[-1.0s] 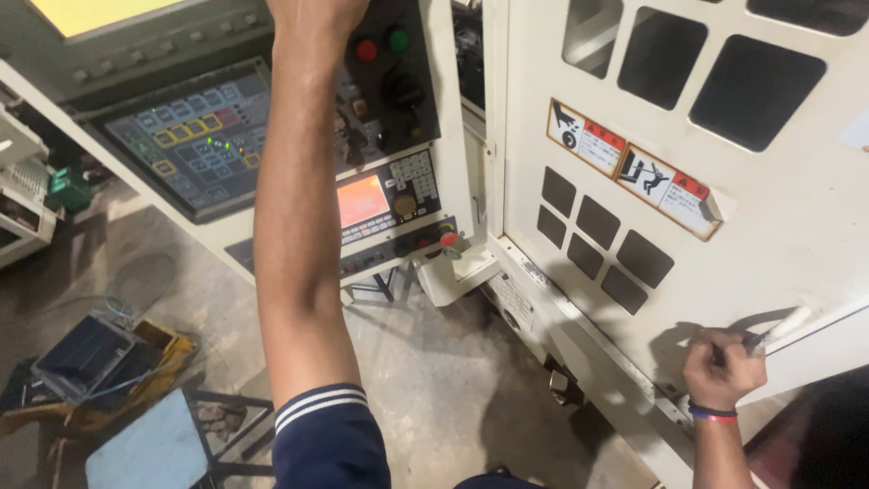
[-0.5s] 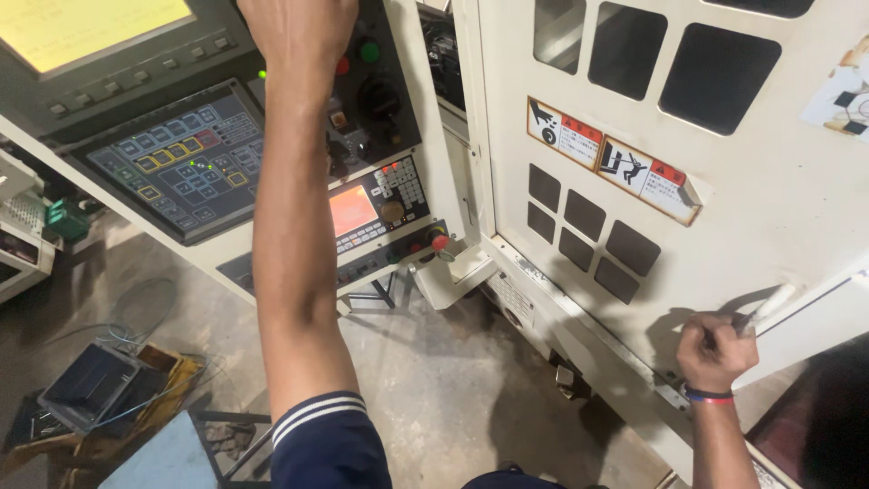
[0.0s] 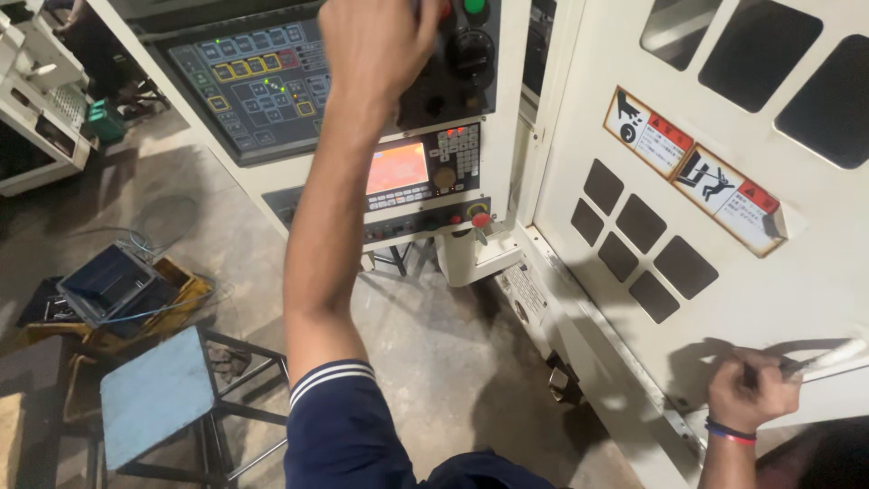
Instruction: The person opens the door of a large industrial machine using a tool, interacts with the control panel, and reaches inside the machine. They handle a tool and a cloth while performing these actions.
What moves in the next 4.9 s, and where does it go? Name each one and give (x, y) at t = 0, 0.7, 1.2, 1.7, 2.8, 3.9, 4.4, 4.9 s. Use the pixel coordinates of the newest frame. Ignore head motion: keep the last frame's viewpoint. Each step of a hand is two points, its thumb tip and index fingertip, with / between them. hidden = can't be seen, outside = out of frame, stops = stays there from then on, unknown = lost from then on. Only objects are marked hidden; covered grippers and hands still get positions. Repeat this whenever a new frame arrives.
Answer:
left hand: outside/(398, 3) (319, 21)/(279, 19) outside unknown
right hand: (743, 359)/(734, 362) (746, 365)/(736, 367) (747, 366)/(739, 361) (730, 359)/(726, 358) outside/(712, 475) outside outside outside

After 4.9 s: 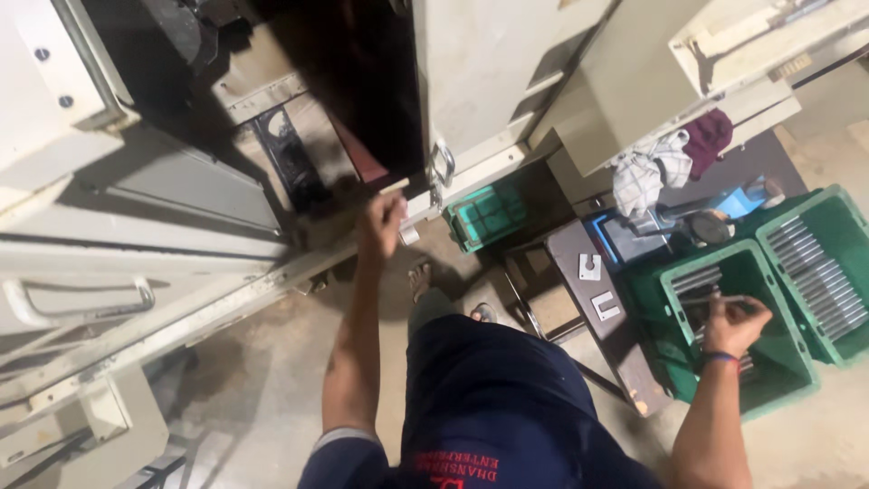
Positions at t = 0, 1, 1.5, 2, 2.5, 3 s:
steel rod: (726, 300) (570, 300) (452, 231) (312, 185) (305, 22) (316, 5)
steel rod: hidden hidden (381, 189) (369, 178) (459, 187) (460, 189)
left hand: (400, 207)/(398, 197) outside (400, 187)/(404, 180) (342, 167)/(340, 165) (322, 7)/outside outside
right hand: (718, 286)/(753, 289) (560, 307)/(579, 294) (449, 249)/(455, 234) (402, 223)/(409, 207) (437, 171)/(470, 175) (438, 172)/(471, 173)

